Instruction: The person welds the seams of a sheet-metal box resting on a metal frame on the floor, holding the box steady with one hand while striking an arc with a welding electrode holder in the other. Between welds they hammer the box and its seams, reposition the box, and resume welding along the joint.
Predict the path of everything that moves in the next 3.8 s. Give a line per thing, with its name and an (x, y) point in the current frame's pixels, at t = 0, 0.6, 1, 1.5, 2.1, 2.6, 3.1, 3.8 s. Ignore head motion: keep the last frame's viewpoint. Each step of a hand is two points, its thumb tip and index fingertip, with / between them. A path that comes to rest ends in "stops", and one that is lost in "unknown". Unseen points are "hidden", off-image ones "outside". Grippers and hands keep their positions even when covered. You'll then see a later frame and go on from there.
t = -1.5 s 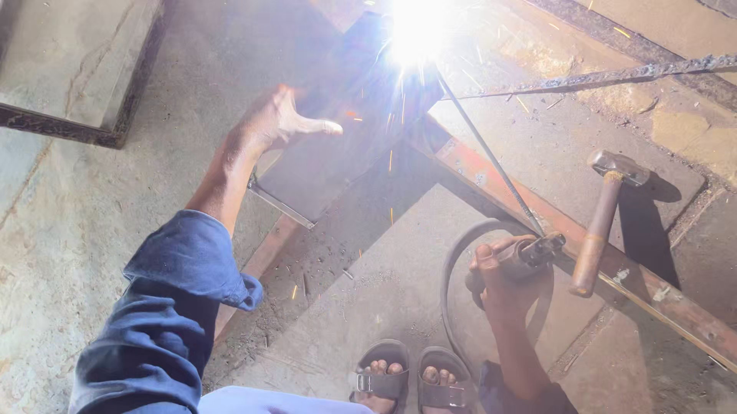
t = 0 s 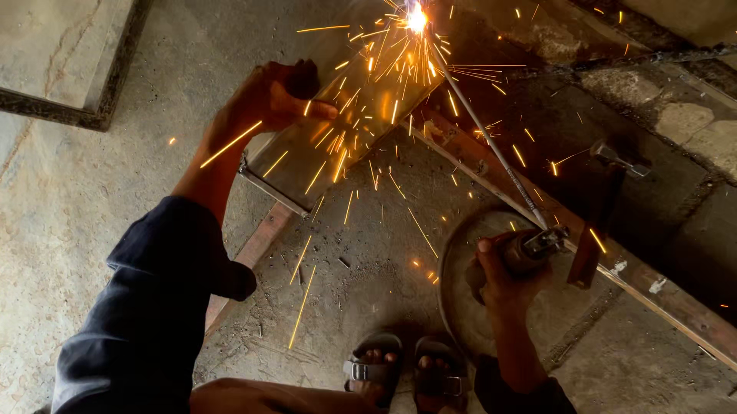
left hand: (337, 115)/(305, 91) (330, 115)/(294, 94) (332, 112)/(309, 77) (330, 115)/(306, 68) (332, 110)/(304, 85) (328, 113)/(301, 89) (327, 112)/(295, 93) (324, 112)/(300, 80)

